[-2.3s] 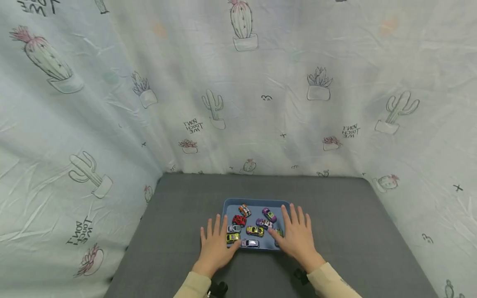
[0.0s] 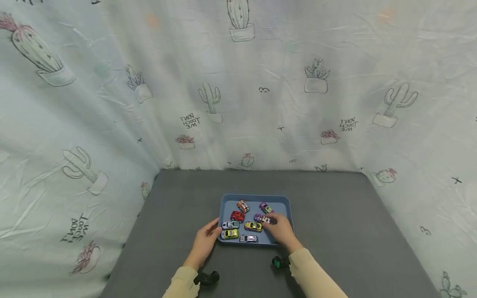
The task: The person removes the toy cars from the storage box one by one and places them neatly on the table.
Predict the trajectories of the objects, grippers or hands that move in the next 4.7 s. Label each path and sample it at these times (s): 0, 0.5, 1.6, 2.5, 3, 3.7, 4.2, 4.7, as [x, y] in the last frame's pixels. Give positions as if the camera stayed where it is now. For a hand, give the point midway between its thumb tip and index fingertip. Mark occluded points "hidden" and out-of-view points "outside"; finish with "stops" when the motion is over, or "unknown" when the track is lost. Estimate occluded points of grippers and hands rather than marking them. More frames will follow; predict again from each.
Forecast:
purple and white toy car: [262, 219] [262, 216] [305, 204] [322, 205] stops
right hand: [263, 222] [263, 220] [306, 208] [323, 209] [322, 210] [325, 210] [304, 213] [279, 224]

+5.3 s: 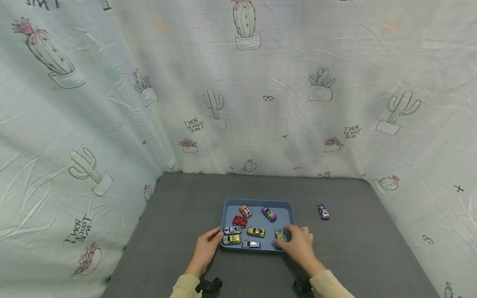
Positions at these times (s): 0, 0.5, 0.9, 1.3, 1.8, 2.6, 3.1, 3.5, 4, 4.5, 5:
green toy car: [279, 238] [280, 237] [281, 235] [285, 227] [298, 223] [331, 215] [335, 209] [334, 211] stops
right hand: [277, 237] [276, 240] [279, 238] [283, 230] [296, 225] [331, 216] [338, 212] [336, 213] [338, 216] stops

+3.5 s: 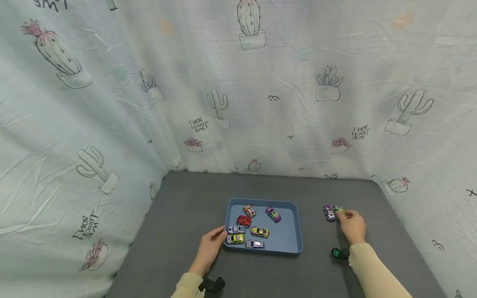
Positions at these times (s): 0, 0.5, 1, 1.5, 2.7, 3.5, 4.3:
right hand: [342, 215] [345, 218] [343, 218] [342, 219] [303, 205] [273, 211] [274, 218]

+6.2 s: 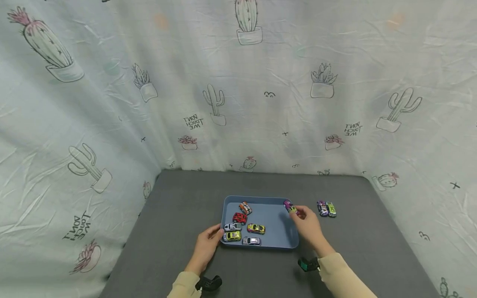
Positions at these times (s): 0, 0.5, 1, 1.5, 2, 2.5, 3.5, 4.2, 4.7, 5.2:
purple toy car with green roof: [291, 207] [308, 209] [333, 210] [346, 208] [340, 209] [339, 208] hidden [339, 210] stops
right hand: [290, 212] [308, 212] [335, 213] [348, 212] [344, 212] [343, 211] [341, 202] [299, 206] [276, 214] [261, 222]

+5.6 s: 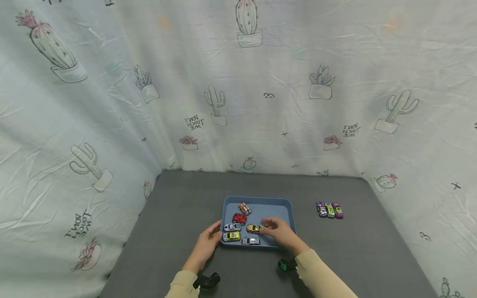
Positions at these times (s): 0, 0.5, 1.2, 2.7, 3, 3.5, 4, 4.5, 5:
yellow and black toy car: [255, 228] [256, 228] [257, 228] [285, 213] [316, 207] [345, 207] [349, 208] [345, 209] [345, 210]
right hand: [258, 228] [257, 232] [258, 232] [287, 217] [318, 212] [348, 212] [353, 214] stops

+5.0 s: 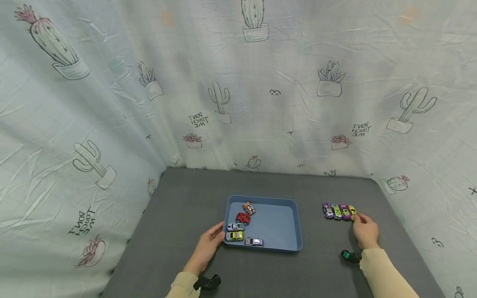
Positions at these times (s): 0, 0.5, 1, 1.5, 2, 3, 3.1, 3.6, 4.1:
right hand: [360, 217] [360, 217] [345, 208] [302, 208] [266, 226] [255, 242] stops

